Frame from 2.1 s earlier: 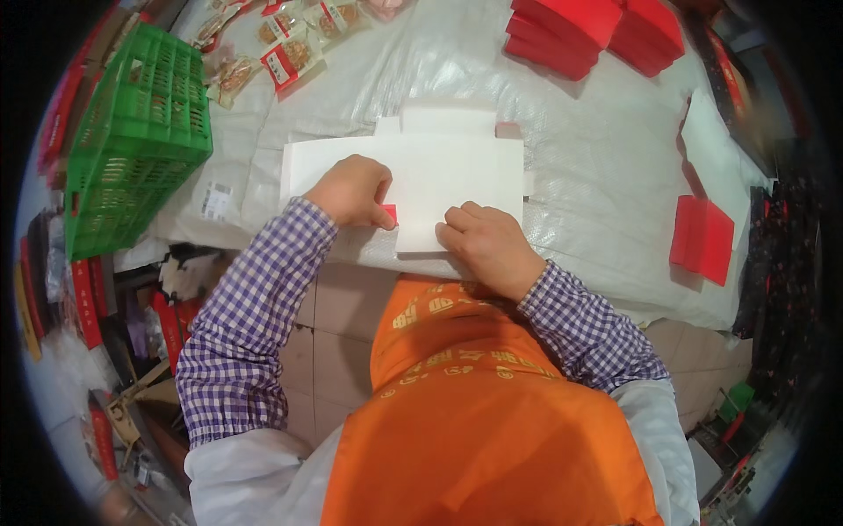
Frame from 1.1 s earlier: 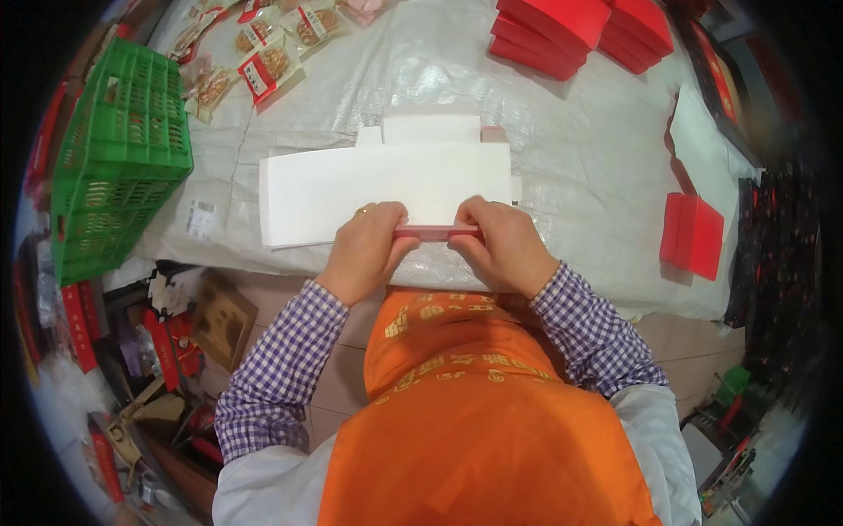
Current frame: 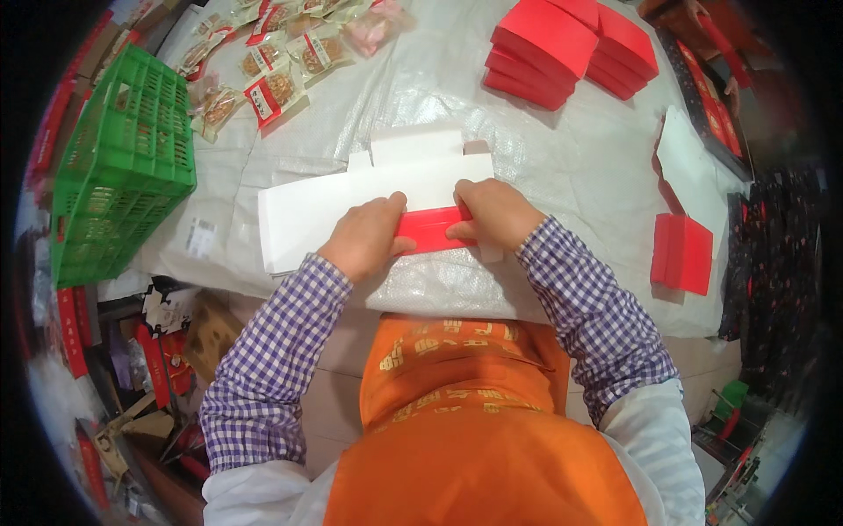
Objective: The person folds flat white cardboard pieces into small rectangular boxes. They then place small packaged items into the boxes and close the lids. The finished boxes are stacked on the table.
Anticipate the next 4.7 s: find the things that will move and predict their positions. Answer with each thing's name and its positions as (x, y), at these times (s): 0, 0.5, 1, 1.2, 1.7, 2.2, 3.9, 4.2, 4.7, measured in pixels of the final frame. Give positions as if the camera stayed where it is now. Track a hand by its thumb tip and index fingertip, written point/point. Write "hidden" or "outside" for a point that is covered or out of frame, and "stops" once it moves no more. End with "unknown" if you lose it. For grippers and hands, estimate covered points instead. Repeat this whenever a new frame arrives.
red and white cardboard box blank: (411, 192) (414, 212) (416, 201) (416, 196) (415, 180) (416, 184) (402, 214) (399, 200) (399, 191)
left hand: (410, 243)/(394, 219) (405, 279)/(412, 268) (410, 269)/(409, 266) (411, 261)/(407, 260) (418, 257)/(405, 235) (424, 260)/(403, 236) (428, 290)/(425, 278) (417, 272)/(408, 262) (401, 264)/(390, 257)
right hand: (452, 231)/(468, 208) (464, 276)/(459, 267) (451, 263)/(455, 257) (449, 256)/(455, 254) (450, 247)/(454, 241) (444, 259)/(464, 230) (461, 270)/(457, 261) (441, 252)/(456, 232) (441, 246)/(456, 219)

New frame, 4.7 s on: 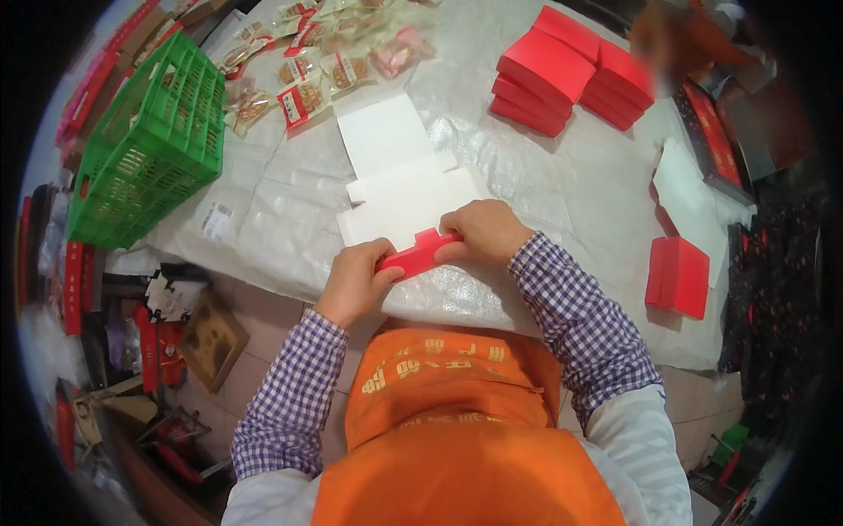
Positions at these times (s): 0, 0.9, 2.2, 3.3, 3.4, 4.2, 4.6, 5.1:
red and white cardboard box blank: (404, 204) (421, 231) (432, 231) (422, 235) (424, 231) (423, 203) (421, 173) (393, 189)
stack of flat white cardboard blanks: hidden (419, 241) hidden hidden hidden (425, 208) stops
left hand: (400, 272)/(390, 265) (408, 302)/(395, 249) (422, 284)/(417, 275) (432, 282)/(434, 280) (433, 281)/(437, 279) (435, 276)/(444, 246) (392, 284)/(351, 247) (362, 255)/(348, 230)
right hand: (439, 259)/(455, 237) (481, 294)/(474, 256) (440, 295)/(451, 281) (449, 201)/(444, 190) (456, 195)/(450, 183) (462, 168)/(458, 152) (492, 139)/(487, 125) (477, 147)/(474, 136)

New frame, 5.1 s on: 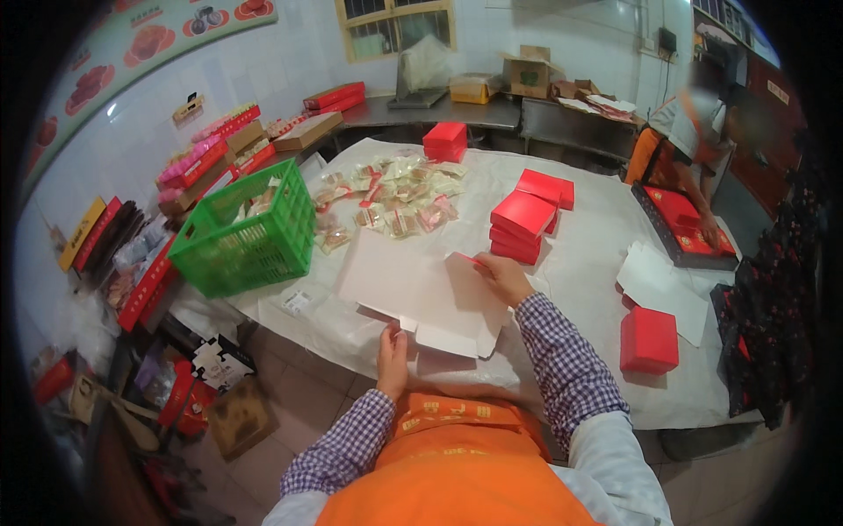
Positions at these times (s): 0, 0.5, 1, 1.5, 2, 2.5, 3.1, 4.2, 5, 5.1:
red and white cardboard box blank: (428, 295) (463, 273) (490, 360) (513, 380) (489, 383) (467, 373) stops
left hand: (404, 334)/(396, 322) (376, 267)/(391, 245) (441, 312)/(438, 315) (482, 376)/(480, 345) (479, 385)/(485, 372) (464, 385)/(463, 369) (459, 379)/(462, 370) (451, 375)/(450, 365) stops
right hand: (480, 269)/(479, 263) (519, 248)/(515, 250) (524, 309)/(515, 311) (547, 370)/(541, 356) (504, 349)/(499, 352) (493, 386)/(498, 373) (498, 355)/(495, 353) (471, 352)/(456, 345) stops

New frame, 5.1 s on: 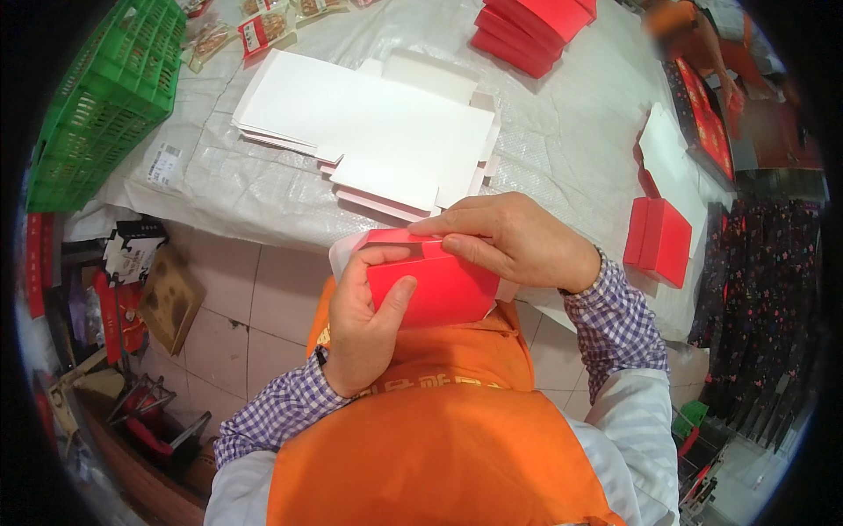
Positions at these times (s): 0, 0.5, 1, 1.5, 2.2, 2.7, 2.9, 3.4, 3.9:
left hand: (411, 281)/(405, 254) (403, 276)/(400, 248) (382, 265)/(400, 248) (374, 264)/(394, 258) (401, 270)/(423, 264) (397, 265)/(417, 261) (395, 262)/(415, 258) (385, 255)/(410, 253) (383, 256)/(410, 255)
right hand: (450, 244)/(420, 225) (455, 246)/(422, 223) (450, 247)/(419, 225) (447, 251)/(415, 233) (455, 251)/(420, 233) (454, 252)/(419, 238) (456, 249)/(419, 234) (454, 256)/(410, 231) (448, 268)/(411, 233)

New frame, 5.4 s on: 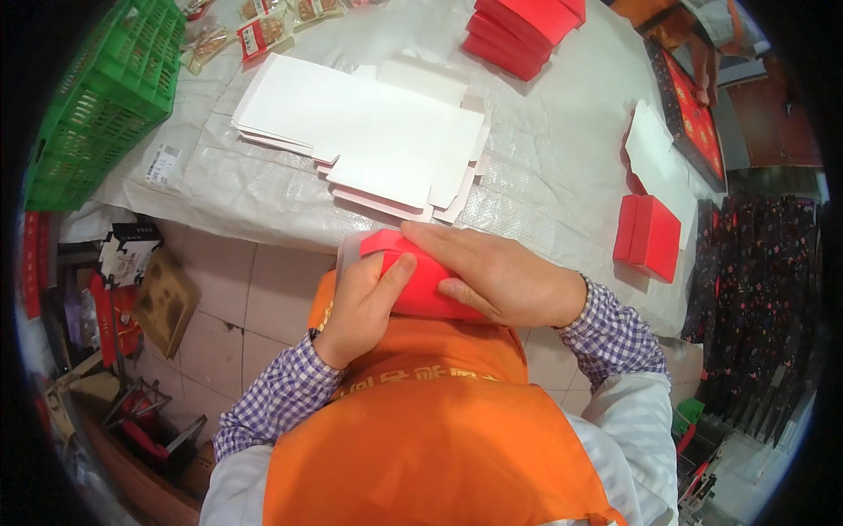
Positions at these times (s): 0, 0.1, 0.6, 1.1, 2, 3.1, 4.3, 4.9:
red and white cardboard box blank: (421, 280) (425, 279) (425, 247) (433, 181) (446, 256) (444, 315) (451, 329) (456, 322)
left hand: (408, 255)/(422, 271) (410, 248)/(422, 266) (431, 198)/(435, 220) (379, 160)/(365, 120) (410, 231)/(398, 156) (385, 250)/(400, 232) (393, 275)/(416, 260) (384, 280)/(387, 246)
right hand: (445, 285)/(411, 227) (446, 284)/(414, 221) (453, 246)/(439, 157) (477, 184)/(493, 109) (497, 234)/(490, 186) (498, 241)/(485, 223) (520, 274)/(479, 260) (531, 268)/(494, 254)

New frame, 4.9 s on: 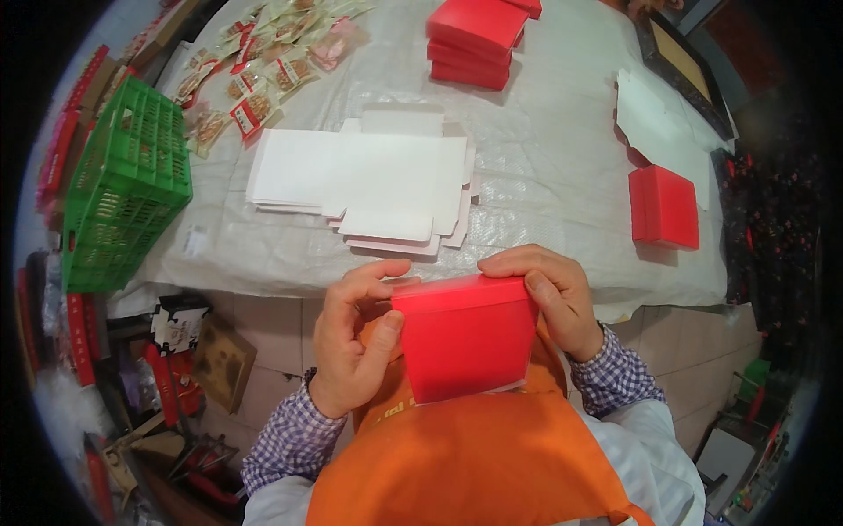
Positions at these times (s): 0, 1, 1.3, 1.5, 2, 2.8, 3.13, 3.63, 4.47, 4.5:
red and white cardboard box blank: (465, 339) (471, 337) (472, 337) (470, 341) (464, 342) (478, 340) (482, 337) (483, 337) (479, 330) (480, 326)
left hand: (392, 313)/(389, 284) (404, 323)/(400, 310) (400, 329)/(397, 316) (400, 332)/(403, 318) (392, 329)/(375, 296) (416, 300)/(437, 277) (429, 305)/(449, 275) (448, 312)/(454, 280) (449, 299)/(441, 257) (448, 283)/(440, 240)
right hand: (529, 274)/(494, 270) (541, 262)/(522, 235) (541, 297)/(526, 278) (529, 283)/(520, 279) (525, 276)/(515, 261) (537, 278)/(496, 271) (536, 280)/(499, 270) (536, 285)/(497, 283) (509, 279)/(493, 267) (508, 266)/(492, 256)

